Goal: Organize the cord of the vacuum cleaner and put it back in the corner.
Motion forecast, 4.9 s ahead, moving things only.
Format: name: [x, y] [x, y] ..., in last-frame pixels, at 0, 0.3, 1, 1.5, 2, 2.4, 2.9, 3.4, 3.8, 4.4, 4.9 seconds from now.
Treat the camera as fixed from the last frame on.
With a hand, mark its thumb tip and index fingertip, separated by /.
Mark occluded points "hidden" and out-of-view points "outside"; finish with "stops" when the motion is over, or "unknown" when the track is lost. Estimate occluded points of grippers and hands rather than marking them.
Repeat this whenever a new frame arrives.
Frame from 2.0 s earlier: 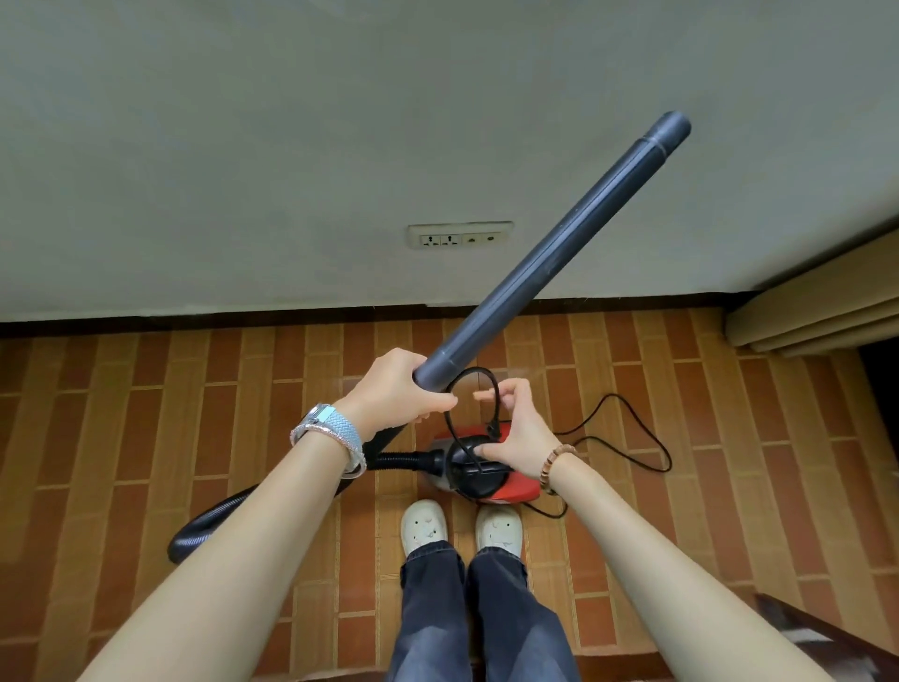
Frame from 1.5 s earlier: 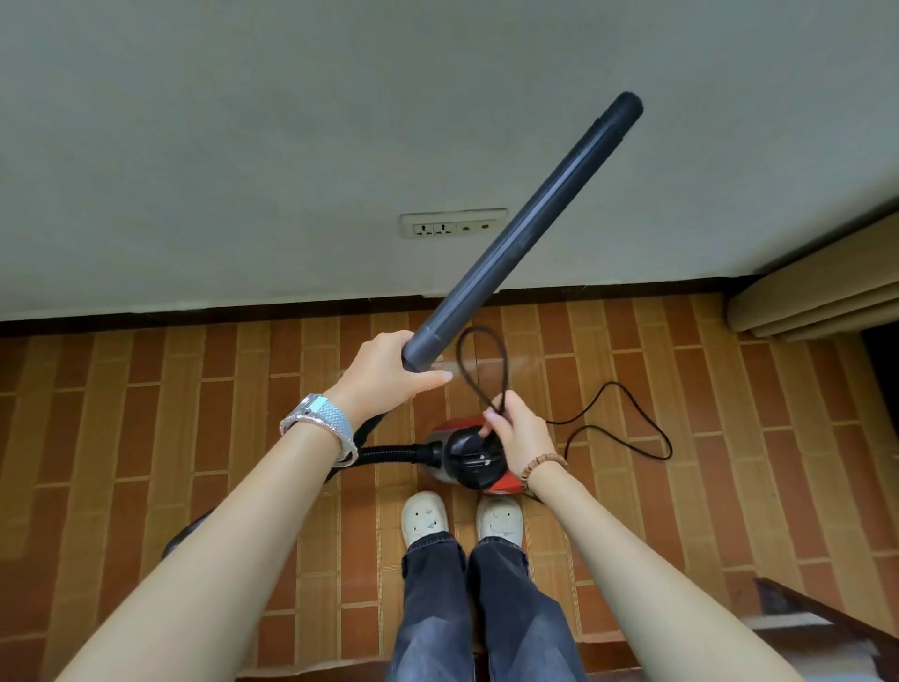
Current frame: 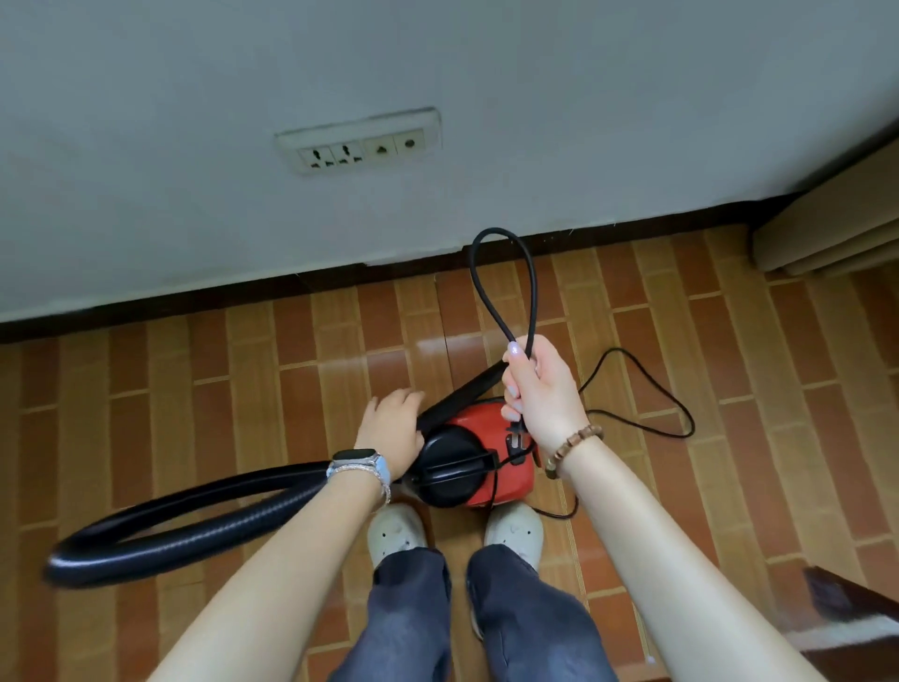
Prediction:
black power cord: [517, 343] [603, 265] [733, 390] [636, 477] [718, 446] outside [823, 278] [743, 323] [735, 404] [726, 519] [834, 508]
black vacuum hose with wand: [377, 450] [365, 464] stops
left hand: [416, 426]/[422, 385] [499, 485]/[506, 423] [601, 403]/[622, 392] [600, 481]/[619, 444] [540, 439]/[543, 375] [628, 338]/[596, 268] [711, 319]/[714, 333] [721, 389]/[695, 399] [655, 468]/[625, 488] [692, 528]/[692, 495] [638, 489]/[606, 420]
right hand: [510, 341]/[508, 364] [585, 265]/[574, 294] [754, 365]/[744, 381] [634, 468]/[602, 476] [681, 435]/[681, 461] outside [890, 249]/[819, 258] [738, 314]/[722, 301] [767, 389]/[726, 381] [709, 495]/[689, 522] [794, 498]/[743, 476]

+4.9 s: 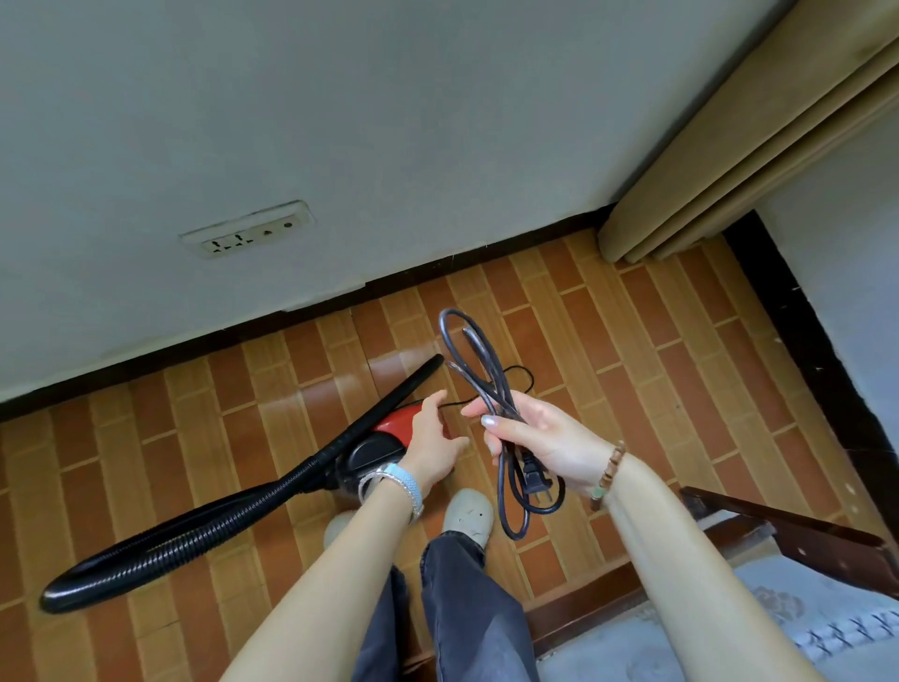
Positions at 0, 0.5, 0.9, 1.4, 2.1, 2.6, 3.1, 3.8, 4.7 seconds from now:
black power cord: [503, 419] [500, 376] [505, 354] [505, 368] [523, 424] [510, 429] [516, 411] [432, 406] [383, 403]
left hand: [469, 441]/[451, 399] [471, 397]/[482, 399] [476, 362]/[490, 357] [456, 343]/[445, 347] [490, 436]/[491, 408] [447, 444]/[484, 408] [456, 386]/[454, 355] [384, 408]/[404, 409] [370, 390]/[390, 394]
right hand: [482, 418]/[463, 413] [479, 376]/[453, 373] [497, 349]/[489, 348] [489, 357]/[474, 364] [505, 419]/[502, 433] [485, 424]/[487, 445] [489, 420]/[480, 421] [424, 418]/[423, 400] [388, 407]/[358, 358]

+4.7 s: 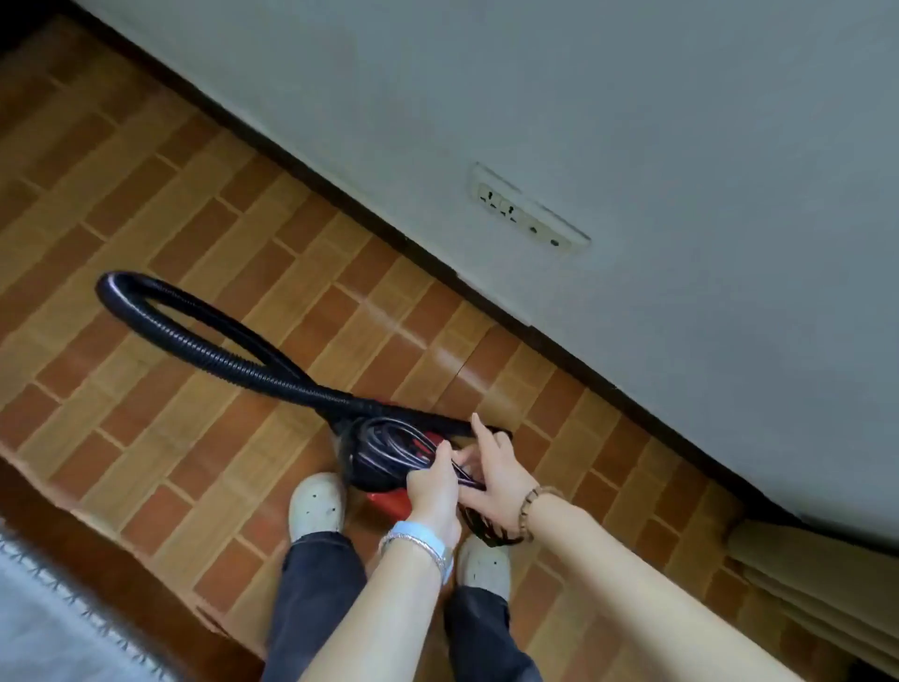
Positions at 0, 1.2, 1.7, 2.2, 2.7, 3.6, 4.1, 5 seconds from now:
red and black vacuum cleaner: [388, 464] [388, 464] [401, 486] [399, 491] [458, 564] hidden hidden hidden
black power cord: [447, 470] [348, 508] [354, 496] [366, 499] [379, 566] hidden hidden hidden
black vacuum hose with wand: [326, 401] [364, 403] [370, 424] [376, 439] [419, 437] hidden hidden hidden
left hand: [450, 444]/[457, 464] [344, 483]/[350, 489] [351, 471]/[355, 468] [363, 474]/[374, 477] [395, 511]/[415, 500] unknown
right hand: [448, 485]/[473, 411] [377, 434]/[386, 413] [365, 465]/[378, 457] [388, 474]/[388, 469] [438, 527]/[426, 477] unknown

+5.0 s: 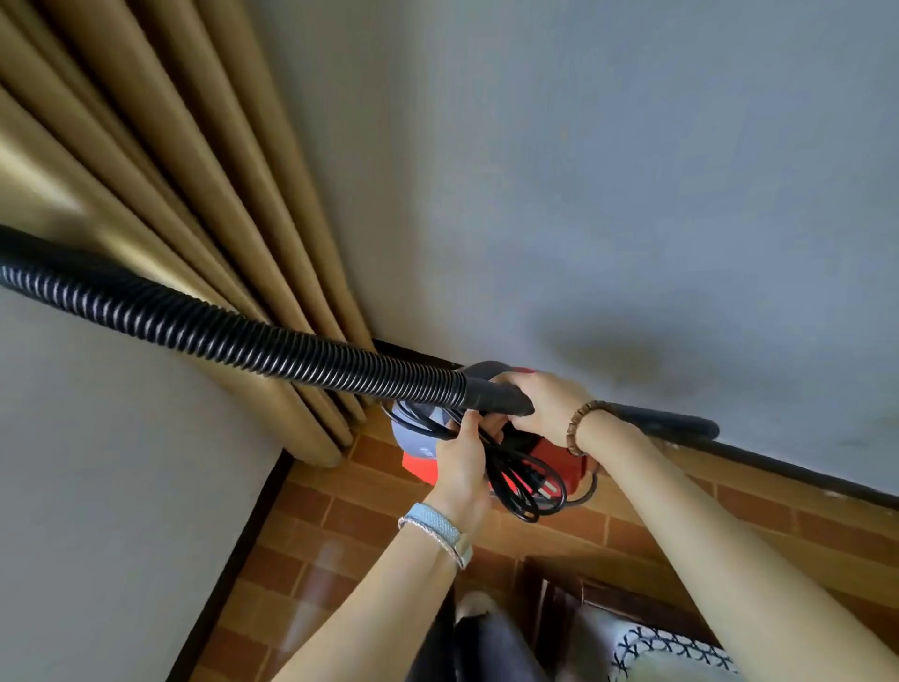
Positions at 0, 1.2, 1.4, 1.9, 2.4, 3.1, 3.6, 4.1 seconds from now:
red and black vacuum cleaner: [492, 436] [569, 432] [543, 427] [490, 416] [472, 416] [468, 404] stops
black power cord: [480, 450] [562, 438] [538, 430] [483, 418] [459, 408] [448, 400] stops
black vacuum hose with wand: [489, 395] [575, 400] [546, 399] [488, 392] [464, 388] [466, 367] [471, 362] [469, 359]
left hand: [474, 411]/[491, 409] [565, 409]/[571, 416] [541, 405]/[543, 411] [485, 398]/[488, 398] [460, 396]/[466, 398] [449, 389]/[458, 392] [448, 384]/[452, 387] [442, 385]/[447, 388]
right hand: [509, 410]/[487, 389] [579, 411]/[570, 394] [552, 406]/[546, 392] [492, 399]/[486, 386] [471, 399]/[464, 387] [467, 380]/[470, 369] [475, 373]/[482, 361] [480, 368]/[484, 360]

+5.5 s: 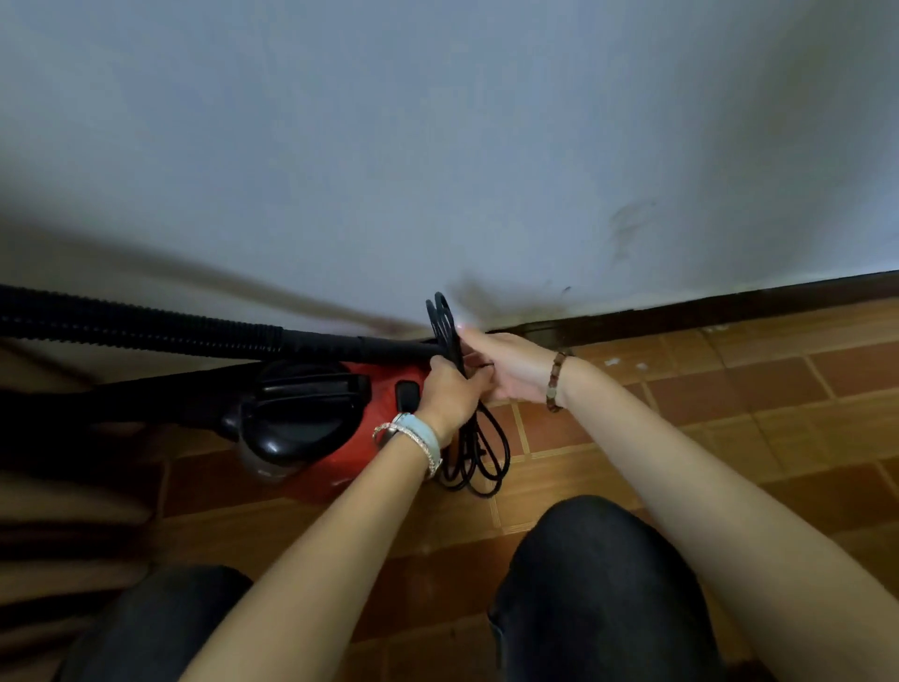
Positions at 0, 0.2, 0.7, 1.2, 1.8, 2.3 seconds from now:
black power cord: [461, 394] [487, 405] [504, 436] [484, 424] stops
left hand: [500, 361]/[470, 366] [524, 398]/[494, 383] [491, 437]/[489, 436] [483, 438]/[466, 421] [493, 461]/[475, 424] [488, 446]/[473, 415]
right hand: [452, 328]/[439, 358] [471, 369]/[471, 375] [509, 408]/[516, 421] [479, 419]/[486, 408] [484, 398]/[478, 404] [490, 390]/[485, 394]

